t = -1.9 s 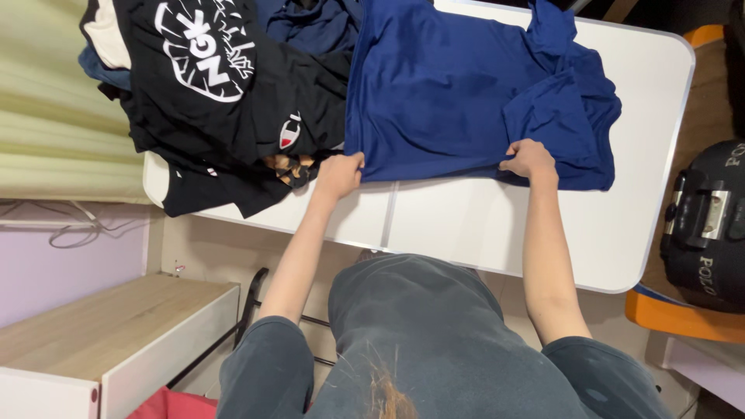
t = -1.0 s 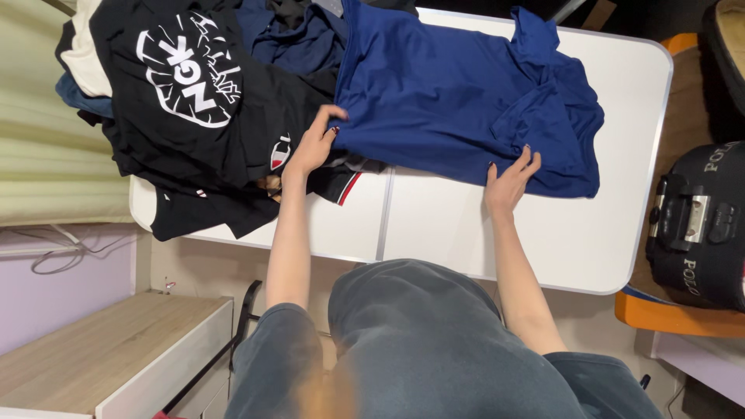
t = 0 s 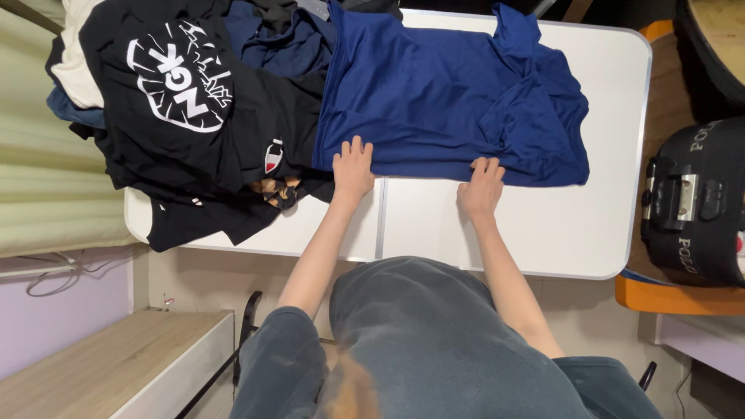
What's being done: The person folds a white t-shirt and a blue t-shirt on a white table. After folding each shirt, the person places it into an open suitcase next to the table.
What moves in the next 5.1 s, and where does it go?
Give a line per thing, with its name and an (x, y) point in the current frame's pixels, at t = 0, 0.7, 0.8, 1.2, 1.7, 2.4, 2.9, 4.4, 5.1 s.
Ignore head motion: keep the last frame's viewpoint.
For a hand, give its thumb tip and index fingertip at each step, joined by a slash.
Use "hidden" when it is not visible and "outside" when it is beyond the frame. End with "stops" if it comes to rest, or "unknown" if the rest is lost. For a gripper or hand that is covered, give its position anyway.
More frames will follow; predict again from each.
blue t-shirt with beach print: (448, 102) (446, 107) (444, 107) (440, 103) (466, 101) (453, 104) (457, 107) (451, 101) (457, 105)
left hand: (361, 169)/(365, 153) (421, 148)/(418, 141) (459, 134)/(456, 122) (502, 118)/(495, 110) (541, 103)/(546, 78) (505, 170)/(500, 141) (499, 186)/(502, 154) (435, 171)/(417, 140) (395, 175)/(370, 151)
right hand: (470, 186)/(474, 168) (515, 169)/(512, 163) (532, 159)/(535, 151) (549, 136)/(556, 130) (575, 139)/(587, 128) (569, 194)/(581, 179) (531, 169)/(541, 145) (490, 162)/(523, 138) (492, 169)/(522, 142)

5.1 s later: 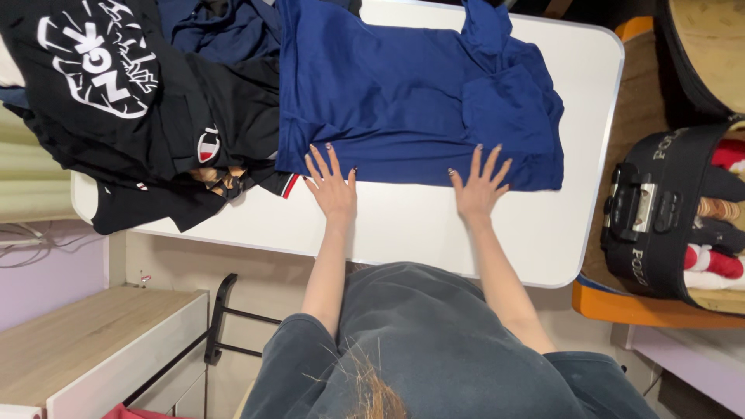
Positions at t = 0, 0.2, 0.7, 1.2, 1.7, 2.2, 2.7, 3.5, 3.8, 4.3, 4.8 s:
blue t-shirt with beach print: (417, 102) (419, 106) (424, 106) (426, 101) (422, 110) (414, 107) (428, 104) (414, 122) (418, 119) (415, 128) (418, 122)
left hand: (353, 170)/(327, 145) (370, 166)/(340, 140) (381, 166)/(359, 138) (389, 162)/(366, 134) (480, 66)/(475, 44) (492, 20)/(476, 29) (512, 89)/(525, 86) (387, 50)/(370, 61) (366, 39)/(338, 33) (343, 46)/(341, 22) (350, 68)/(343, 52)
right hand: (451, 170)/(483, 144) (464, 170)/(497, 148) (496, 171)/(531, 156) (475, 154)/(497, 133) (482, 137)/(488, 118) (496, 129)/(493, 114) (548, 105)/(514, 100) (557, 109)/(535, 101) (548, 114)/(533, 107) (542, 120)/(526, 111) (546, 140)/(534, 130)

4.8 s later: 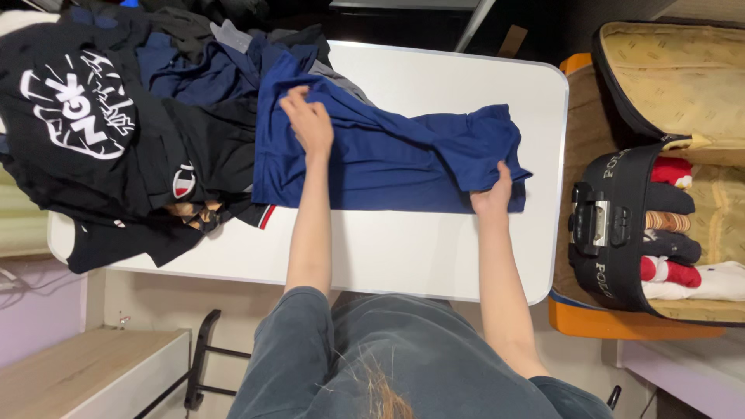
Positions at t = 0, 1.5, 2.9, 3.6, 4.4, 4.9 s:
blue t-shirt with beach print: (382, 151) (383, 160) (392, 166) stops
left hand: (314, 106)/(306, 92) (298, 134)/(281, 140) (466, 145)/(469, 136) (522, 126)/(518, 114) (401, 168)/(398, 142) (292, 178)/(294, 148)
right hand: (503, 161)/(493, 153) (495, 178)/(490, 172) (486, 171)/(502, 154) (488, 185)/(514, 171) (455, 185)/(481, 160) (394, 195)/(394, 175)

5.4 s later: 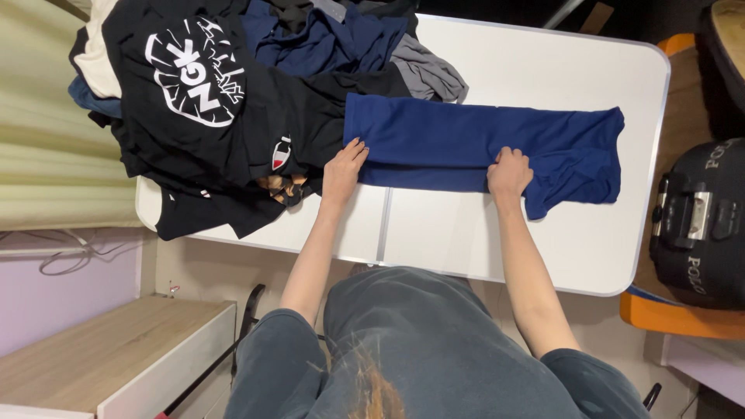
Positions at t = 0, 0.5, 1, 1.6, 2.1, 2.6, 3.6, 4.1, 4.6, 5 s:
blue t-shirt with beach print: (480, 149) (478, 151) (470, 151) (471, 147) (465, 147) (474, 143) (527, 123) (516, 132) stops
left hand: (358, 159)/(365, 147) (382, 142)/(358, 108) (498, 204)/(502, 199) (533, 204)/(540, 191) (501, 162)/(493, 148) (430, 158)/(428, 138) (398, 173)/(388, 157) (390, 184)/(385, 164) (417, 216)/(419, 205) (404, 188)/(401, 173)
right hand: (497, 165)/(499, 160) (481, 177)/(504, 152) (555, 189)/(567, 182) (585, 174)/(577, 185) (560, 151)/(570, 139) (506, 159)/(532, 142) (436, 187)/(443, 166) (433, 212)/(428, 200) (434, 214)/(434, 202) (419, 220)/(424, 201)

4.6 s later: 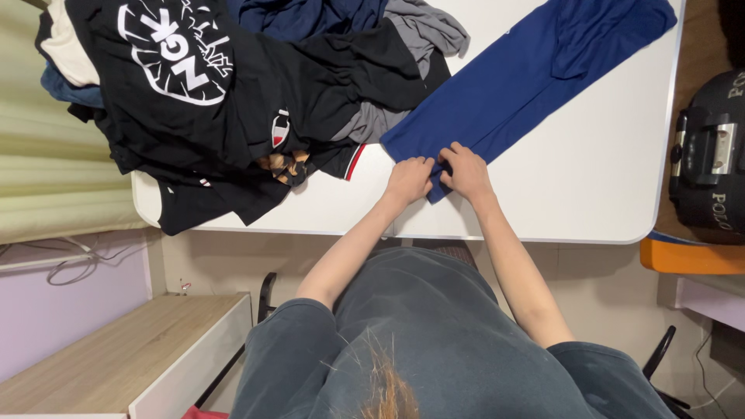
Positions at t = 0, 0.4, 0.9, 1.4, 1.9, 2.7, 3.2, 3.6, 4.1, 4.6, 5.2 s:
blue t-shirt with beach print: (524, 79) (525, 80) (525, 83) (520, 84) (517, 83) (512, 105) (505, 106) (510, 84) (492, 107) (495, 116) (497, 116)
left hand: (426, 179)/(427, 167) (410, 151)/(406, 135) (391, 141)/(375, 115) (440, 90)/(433, 83) (417, 144)/(410, 139) (452, 164)/(461, 156) (428, 170)/(448, 157) (449, 121)/(443, 124) (452, 161)/(443, 154) (450, 149)/(447, 136) (470, 164)/(476, 133)
right hand: (445, 174)/(443, 161) (430, 182)/(432, 162) (416, 176)/(416, 165) (491, 124)/(496, 111) (476, 140)/(500, 111) (501, 170)/(496, 157) (503, 206)/(505, 170) (525, 144)/(521, 161) (531, 148)/(533, 150) (535, 149)/(537, 145) (513, 156)/(528, 124)

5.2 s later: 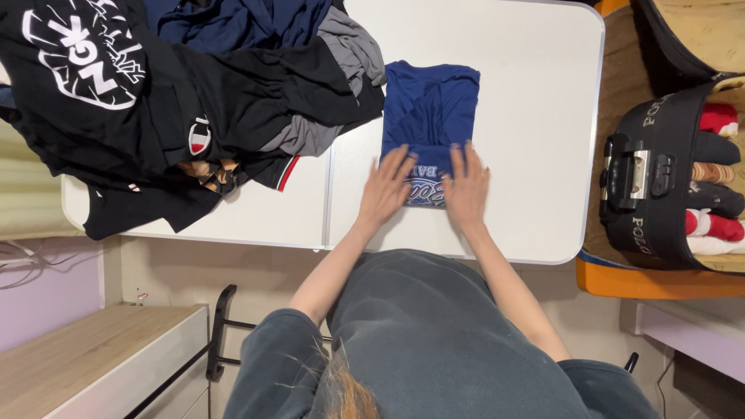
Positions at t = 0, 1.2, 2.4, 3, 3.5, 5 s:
blue t-shirt with beach print: (428, 137) (425, 141) (418, 158) stops
left hand: (405, 183)/(408, 153) (374, 136)/(379, 146) (369, 183)/(386, 160) (394, 184)/(396, 162) (390, 135)/(372, 120) (397, 145)/(391, 120)
right hand: (445, 177)/(457, 147) (473, 152)/(466, 153) (464, 186)/(448, 159) (441, 185)/(436, 163) (453, 139)/(457, 145) (416, 181)/(417, 148)

